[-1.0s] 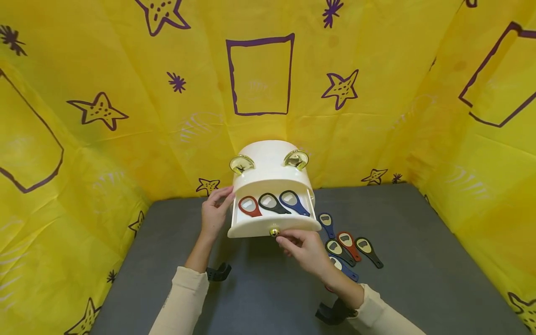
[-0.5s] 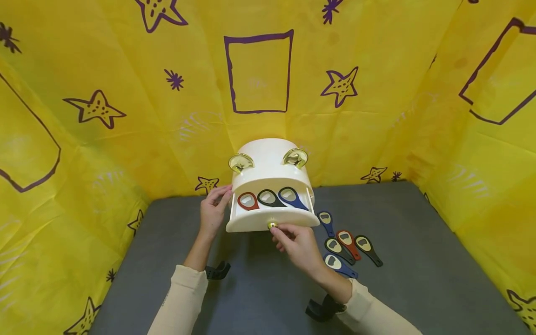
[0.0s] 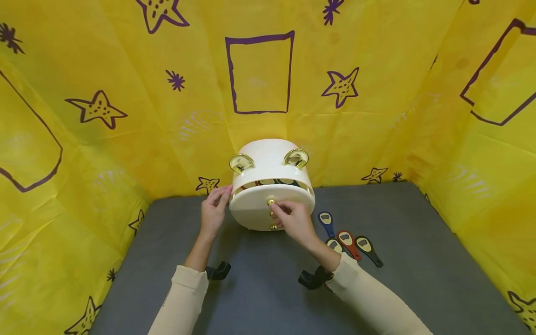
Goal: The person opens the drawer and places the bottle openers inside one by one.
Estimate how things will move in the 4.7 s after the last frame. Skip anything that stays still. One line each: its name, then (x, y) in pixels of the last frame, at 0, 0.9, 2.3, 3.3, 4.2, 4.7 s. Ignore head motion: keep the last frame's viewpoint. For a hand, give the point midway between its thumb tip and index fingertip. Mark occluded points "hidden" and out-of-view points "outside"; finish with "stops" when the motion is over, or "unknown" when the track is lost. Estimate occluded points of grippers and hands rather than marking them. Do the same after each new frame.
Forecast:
cream rectangular middle drawer with gold knob: (265, 216) (272, 210) (275, 233) stops
right hand: (266, 209) (267, 219) (271, 262) (282, 269) (369, 255) (370, 257)

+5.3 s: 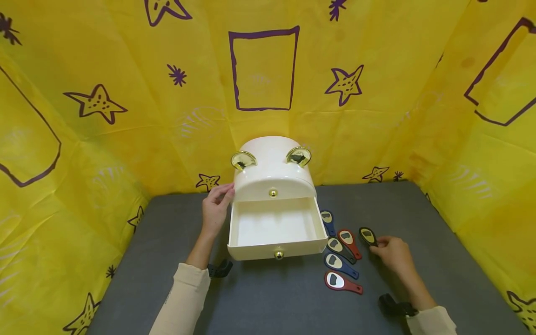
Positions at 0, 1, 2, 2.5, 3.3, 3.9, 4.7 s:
black bottle opener: (371, 240) (331, 199) (256, 223) (253, 228) stops
right hand: (374, 247) (334, 206) (260, 230) (255, 234) (294, 194) (335, 211) (351, 246)

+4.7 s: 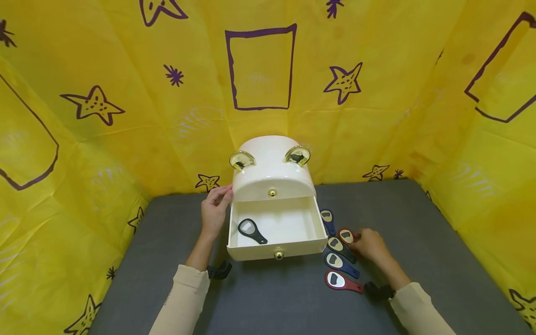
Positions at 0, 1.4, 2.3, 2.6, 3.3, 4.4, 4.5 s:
red bottle opener: (349, 240) (353, 229) (341, 196) (331, 189) (300, 188) (275, 216) (273, 218)
right hand: (351, 246) (354, 237) (343, 200) (332, 195) (302, 194) (275, 222) (274, 224)

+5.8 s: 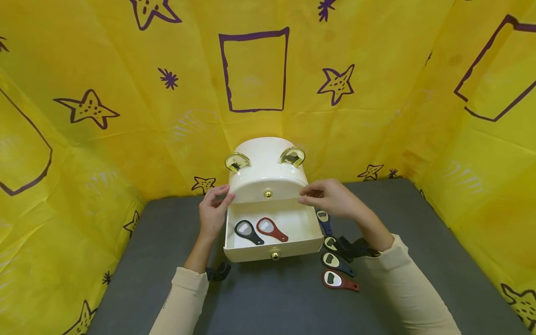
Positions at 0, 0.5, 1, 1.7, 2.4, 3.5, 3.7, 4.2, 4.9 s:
blue bottle opener: (324, 221) (324, 221) (324, 221) (323, 219) (323, 219) (332, 191) (333, 188) (333, 183) (327, 181)
right hand: (297, 201) (325, 191) (326, 213) (323, 227) (325, 228) (334, 195) (335, 193) (336, 188) (331, 188)

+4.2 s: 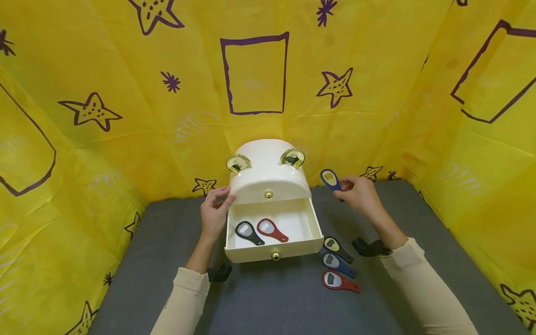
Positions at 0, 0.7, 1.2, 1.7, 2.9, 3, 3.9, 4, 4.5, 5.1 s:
blue bottle opener: (332, 183) (327, 181) (319, 185) (307, 191) (287, 215) (286, 216) (288, 224) stops
right hand: (336, 189) (330, 188) (322, 192) (311, 198) (289, 223) (289, 224) (290, 227) (288, 226) (289, 234) (282, 270)

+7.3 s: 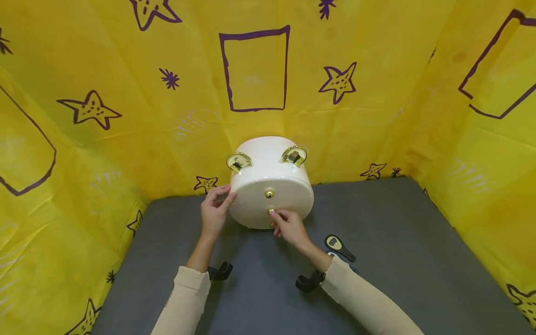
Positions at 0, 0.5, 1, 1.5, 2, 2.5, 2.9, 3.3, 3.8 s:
cream curved bottom drawer with gold knob: (271, 224) (271, 224) (272, 224) (272, 231) (274, 239) stops
right hand: (266, 218) (272, 228) (268, 230) (269, 249) (270, 265) (284, 279) (317, 270) (344, 253) (347, 260)

